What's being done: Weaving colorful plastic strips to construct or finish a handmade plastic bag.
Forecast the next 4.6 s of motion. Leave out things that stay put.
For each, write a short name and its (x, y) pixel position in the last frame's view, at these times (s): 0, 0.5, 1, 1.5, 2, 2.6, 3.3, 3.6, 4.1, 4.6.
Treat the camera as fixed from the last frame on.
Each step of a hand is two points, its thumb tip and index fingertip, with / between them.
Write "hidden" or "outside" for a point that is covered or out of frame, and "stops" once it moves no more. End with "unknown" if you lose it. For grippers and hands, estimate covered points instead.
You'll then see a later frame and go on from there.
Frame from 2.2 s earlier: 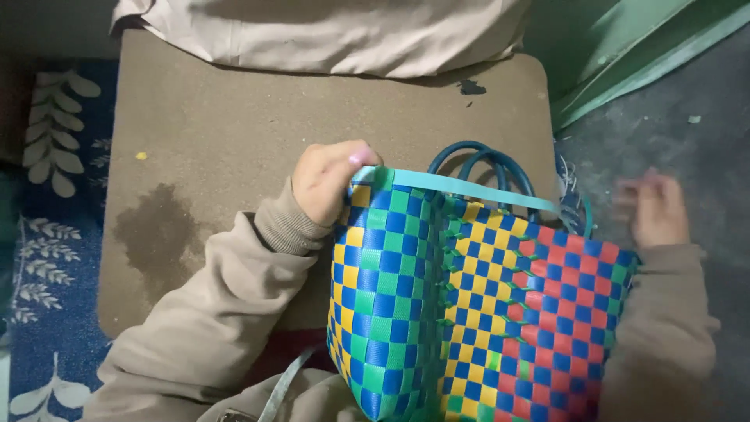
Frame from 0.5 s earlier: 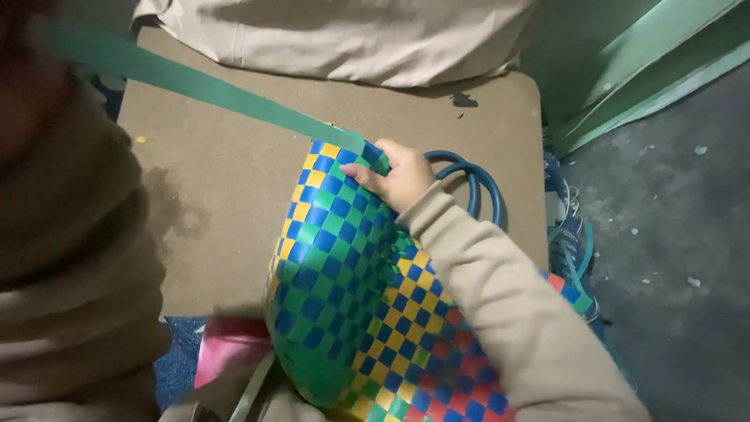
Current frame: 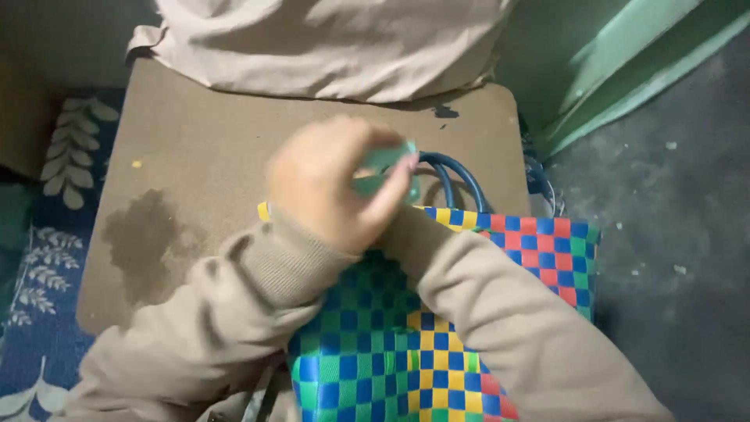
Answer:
colorful checkered woven bag: (428, 328) (427, 313) (438, 302) (440, 323) (428, 302) (434, 307) (433, 300) (436, 306) (436, 304) (432, 297)
light blue plastic strip: (384, 170) (253, 150) (326, 141) (343, 202) (262, 232) (273, 215) (268, 200) (277, 190) (269, 195) (277, 183)
left hand: (405, 154)/(395, 144) (148, 42)/(147, 41) (343, 145)/(321, 133) (361, 204)/(358, 195) (356, 208)/(352, 204) (381, 200)/(383, 175) (357, 157)/(337, 177) (391, 176)/(356, 188) (385, 185)/(365, 192) (404, 204)/(398, 189)
right hand: (323, 222)/(345, 218) (319, 219)/(334, 164) (284, 319)/(284, 271) (348, 268)/(359, 238) (386, 209)/(381, 218) (386, 209)/(381, 216) (424, 192)/(374, 210) (411, 198)/(375, 198) (385, 207)/(378, 200) (388, 210)/(396, 191)

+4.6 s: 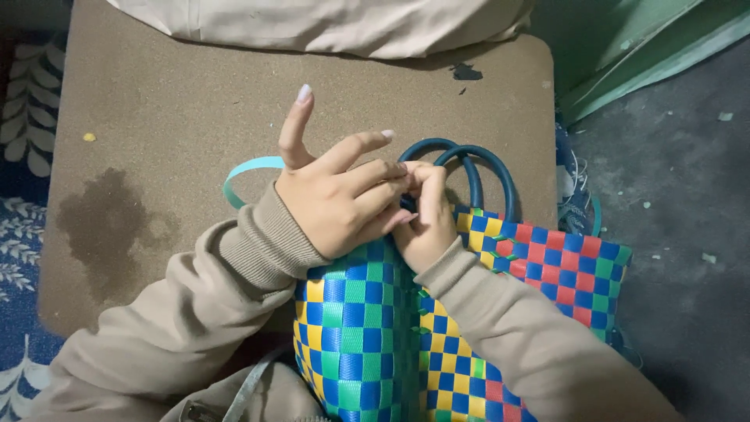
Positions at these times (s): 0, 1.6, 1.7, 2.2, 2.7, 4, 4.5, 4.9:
colorful checkered woven bag: (443, 319) (453, 322) (452, 324) (437, 331) (437, 338) (439, 327) (438, 327) (448, 322)
light blue plastic strip: (246, 169) (479, 210) (479, 211) (428, 209) (513, 230) (407, 151) (413, 157) (404, 151)
left hand: (412, 204)/(405, 178) (397, 221)/(398, 191) (396, 221)/(398, 190) (365, 222)/(368, 201) (449, 221)/(440, 135) (400, 170)/(390, 109) (434, 183)/(425, 166) (439, 176)/(441, 169)
right hand: (391, 205)/(403, 176) outside (674, 193)/(701, 175) (451, 196)/(434, 150) (398, 198)/(405, 178) (443, 184)/(446, 184) (426, 206)/(436, 178) (409, 229)/(416, 188)

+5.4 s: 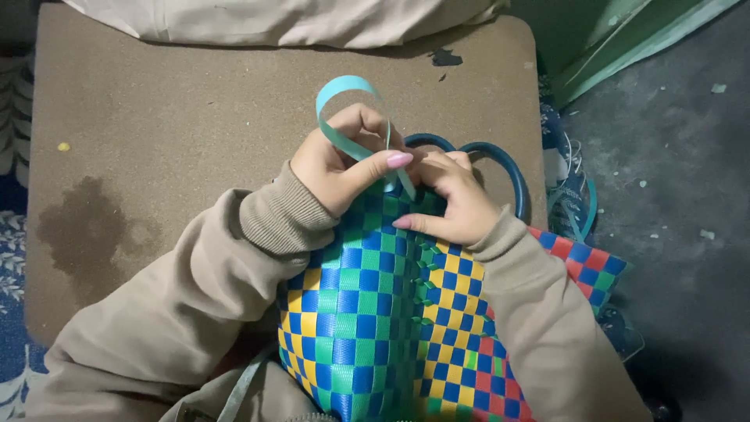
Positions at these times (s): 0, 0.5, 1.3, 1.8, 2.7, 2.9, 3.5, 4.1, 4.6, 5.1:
light blue plastic strip: (348, 105) (402, 171) (394, 235) (410, 242) (386, 234) (367, 236) (373, 219) (389, 180) (407, 229) (390, 192)
left hand: (408, 158)/(395, 141) (395, 175)/(411, 158) (403, 194)/(415, 187) (390, 188)/(399, 189) (384, 202)/(399, 196) (378, 218)/(395, 201) (395, 208)/(400, 193) (397, 198)/(391, 175) (395, 198)/(409, 182) (389, 189)/(398, 170)
right hand: (395, 227)/(404, 186) (393, 221)/(405, 186) (399, 215)/(408, 197) (399, 213)/(409, 198) (396, 221)/(403, 198) (391, 222)/(408, 197) (393, 220)/(408, 198) (392, 210)/(395, 192) (391, 210)/(398, 194) (386, 218)/(402, 197)

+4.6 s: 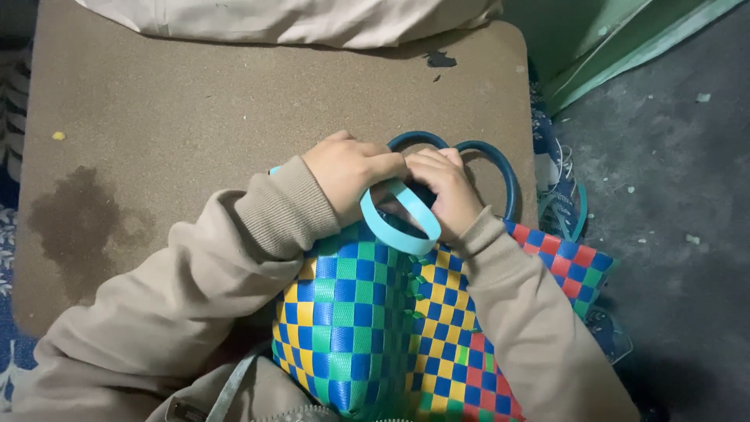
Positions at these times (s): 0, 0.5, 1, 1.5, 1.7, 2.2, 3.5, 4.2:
light blue plastic strip: (400, 223) (383, 187) (398, 180) (441, 166) (431, 193) (372, 160) (421, 149) (421, 148)
left hand: (388, 192)/(402, 176) (383, 183)/(391, 165) (394, 193)/(402, 166) (405, 195)/(409, 157) (401, 191)/(398, 170) (397, 168)/(391, 138) (400, 166)/(387, 158) (407, 172)/(388, 170)
right hand: (384, 204)/(392, 189) (379, 211)/(395, 192) (383, 212)/(399, 193) (382, 210)/(397, 192) (389, 202)/(391, 178) (393, 185)/(404, 150) (393, 187)/(395, 161) (391, 177)/(394, 165)

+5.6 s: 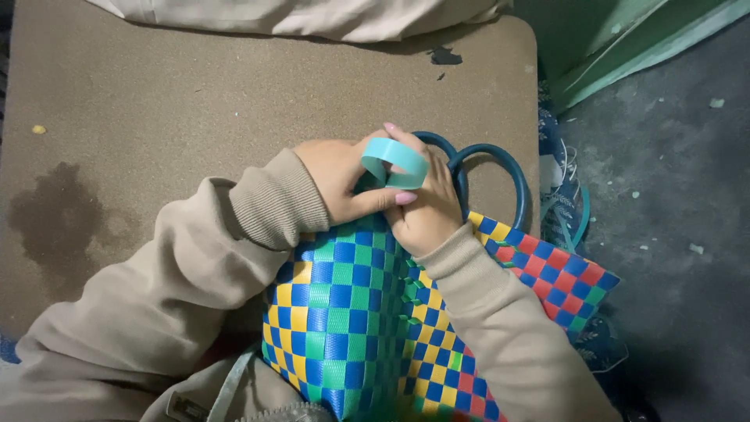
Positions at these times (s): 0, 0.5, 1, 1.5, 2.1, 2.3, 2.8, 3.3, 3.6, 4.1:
colorful checkered woven bag: (416, 311) (418, 310) (418, 311) (419, 312) (429, 299) (429, 297) (427, 301) (422, 304) stops
light blue plastic strip: (394, 161) (398, 156) (394, 142) (401, 185) (372, 180) (355, 194) (356, 199) (354, 198) (358, 197) (388, 145)
left hand: (407, 198)/(396, 159) (409, 197)/(395, 160) (388, 174)/(388, 153) (387, 178)/(401, 160) (397, 183)/(388, 170) (392, 180)/(384, 174) (388, 184)/(380, 183) (384, 183)/(373, 183) (385, 185)/(374, 183) (396, 204)/(382, 179)
right hand: (386, 191)/(389, 127) (388, 192)/(390, 178) (376, 186)/(387, 178) (379, 230)/(385, 181) (410, 240)/(437, 187) (417, 225)/(429, 191) (418, 219)/(432, 188) (417, 209)/(413, 190) (421, 199)/(409, 180) (432, 204)/(420, 184)

